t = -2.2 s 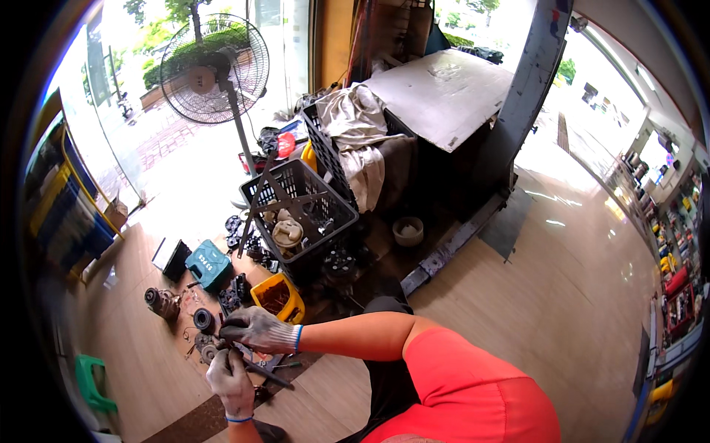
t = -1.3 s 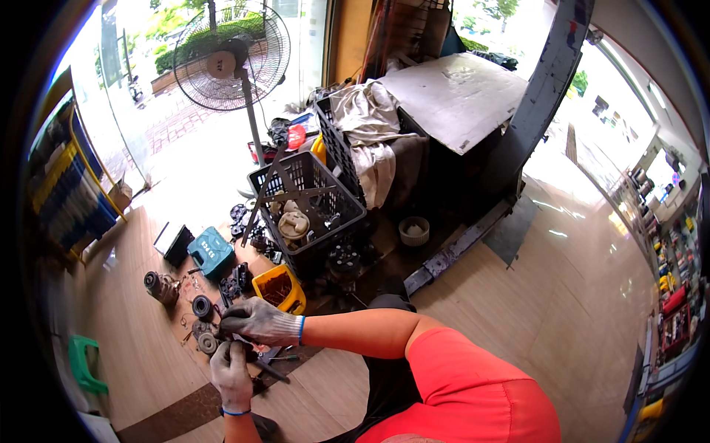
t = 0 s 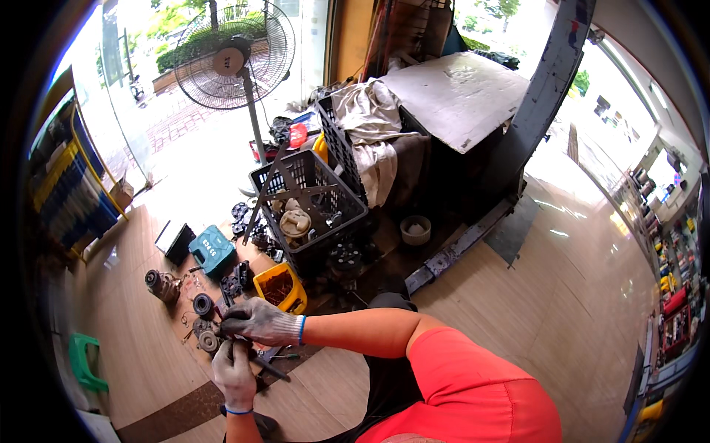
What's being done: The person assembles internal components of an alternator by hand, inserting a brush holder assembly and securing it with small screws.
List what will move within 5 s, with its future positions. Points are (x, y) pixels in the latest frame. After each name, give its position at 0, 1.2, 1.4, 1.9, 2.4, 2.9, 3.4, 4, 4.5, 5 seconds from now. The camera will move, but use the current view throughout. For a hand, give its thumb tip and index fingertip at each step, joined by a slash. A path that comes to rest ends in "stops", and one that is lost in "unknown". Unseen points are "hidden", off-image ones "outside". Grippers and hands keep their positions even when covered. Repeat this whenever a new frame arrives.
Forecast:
left hand: (239, 340)/(243, 343) (232, 341)/(232, 345) (231, 342)/(240, 343) (237, 341)/(238, 347) (228, 342)/(247, 343) (234, 339)/(239, 345) (229, 339)/(244, 348) (232, 341)/(246, 346) (231, 337)/(241, 343) (237, 343)/(231, 335)
right hand: (228, 329)/(225, 331) (230, 329)/(226, 327) (226, 330)/(225, 330) (228, 333)/(225, 326) (228, 330)/(225, 329) (233, 330)/(229, 325) (227, 330)/(226, 331) (227, 330)/(223, 329) (226, 330)/(225, 329) (244, 332)/(230, 325)

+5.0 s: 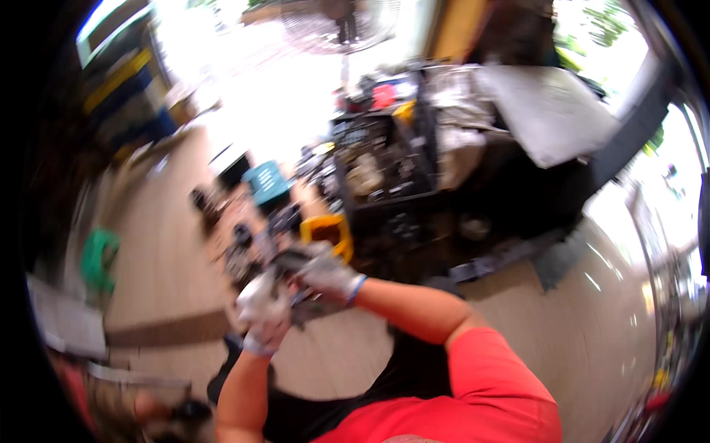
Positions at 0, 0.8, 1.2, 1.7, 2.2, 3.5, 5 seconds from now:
short reddish copper wire piece: (280, 272) (288, 273) (281, 275) (271, 255) (282, 260) (284, 273) (283, 274)
left hand: (279, 282)/(276, 272) (293, 282)/(284, 282) (282, 281)/(268, 252) (263, 275)/(256, 261) (277, 277)/(267, 264) (284, 281)/(278, 287) (283, 281)/(279, 279)
right hand: (290, 272)/(277, 261) (286, 263)/(287, 264) (290, 286)/(297, 277) (288, 271)/(285, 257) (281, 269)/(277, 273) (297, 285)/(293, 271) (302, 285)/(305, 278)

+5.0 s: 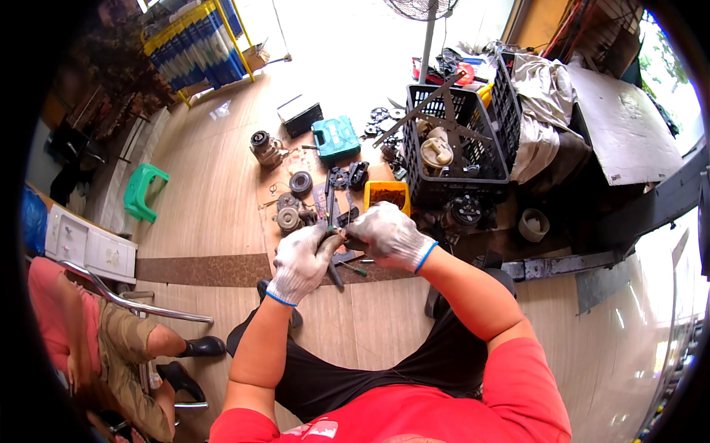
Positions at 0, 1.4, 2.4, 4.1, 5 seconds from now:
left hand: (338, 238)/(333, 235) (337, 246)/(340, 238) (326, 236)/(332, 232) (322, 225)/(326, 229) (326, 231)/(326, 231)
right hand: (356, 245)/(360, 238) (347, 263)/(345, 256) (337, 260)/(339, 252) (340, 249)/(345, 245) (343, 250)/(351, 249)

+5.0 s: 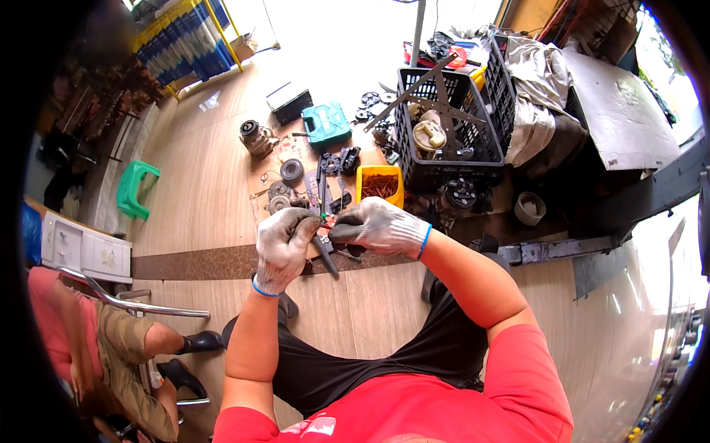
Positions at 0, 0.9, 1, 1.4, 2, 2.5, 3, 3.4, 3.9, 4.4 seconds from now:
short reddish copper wire piece: (327, 224) (325, 218) (324, 219) (322, 220) (319, 222) (317, 223) (311, 228) (322, 227) (321, 229) (323, 224)
left hand: (314, 219)/(314, 219) (310, 208)/(312, 219) (310, 210)/(311, 220) (303, 207)/(312, 207) (291, 206)/(297, 210) (297, 218)/(309, 210) (294, 216)/(303, 214) (295, 231)/(315, 220) (307, 215)/(317, 216) (308, 209)/(318, 212)
right hand: (333, 238)/(341, 237) (342, 233)/(336, 214) (338, 233)/(335, 218) (333, 233)/(339, 225) (332, 234)/(331, 230) (321, 241)/(331, 248) (324, 240)/(331, 241) (327, 246)/(328, 254) (327, 243)/(328, 244) (335, 234)/(342, 229)

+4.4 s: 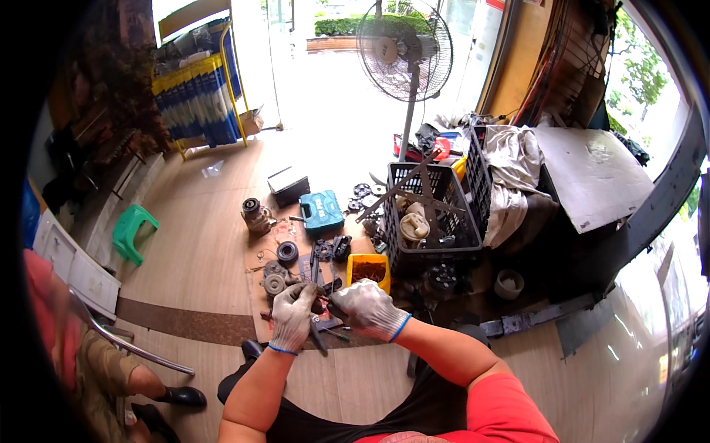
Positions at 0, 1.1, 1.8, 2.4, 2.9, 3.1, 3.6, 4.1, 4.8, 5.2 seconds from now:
short reddish copper wire piece: (324, 300) (327, 300) (328, 307) (317, 285) (320, 293) stops
left hand: (312, 286)/(320, 290) (315, 287)/(323, 293) (317, 295)/(325, 295) (292, 274)/(298, 274) (305, 278)/(316, 282) (309, 281)/(319, 283) (310, 283)/(320, 286) (306, 284)/(314, 286) (309, 282)/(315, 292) (305, 280)/(318, 283)
right hand: (334, 309)/(339, 306) (335, 307)/(343, 305) (333, 317)/(335, 318) (352, 282)/(349, 280) (333, 304)/(333, 295) (330, 306)/(333, 300) (329, 305)/(334, 301) (326, 305)/(336, 301) (329, 309)/(334, 303) (328, 304)/(326, 313)

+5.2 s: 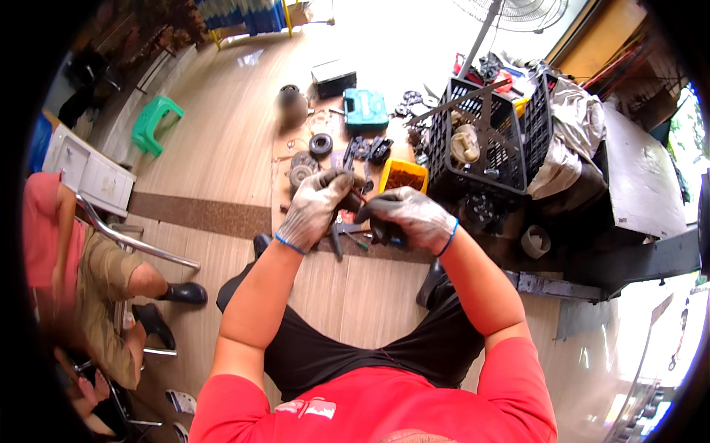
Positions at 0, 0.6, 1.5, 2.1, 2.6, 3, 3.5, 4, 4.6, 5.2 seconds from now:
short reddish copper wire piece: (358, 195) (356, 195) (352, 202) (349, 194) (355, 199) (358, 196) (355, 192) (350, 198) (353, 201) (356, 209)
right hand: (367, 206)/(361, 217) (361, 210)/(361, 209) (359, 218)/(361, 222) (358, 209)/(362, 209) (359, 217)/(365, 219) (362, 218)/(361, 225) (369, 201)/(364, 206) (359, 209)/(364, 207) (360, 220)/(364, 219) (362, 234)/(360, 238)

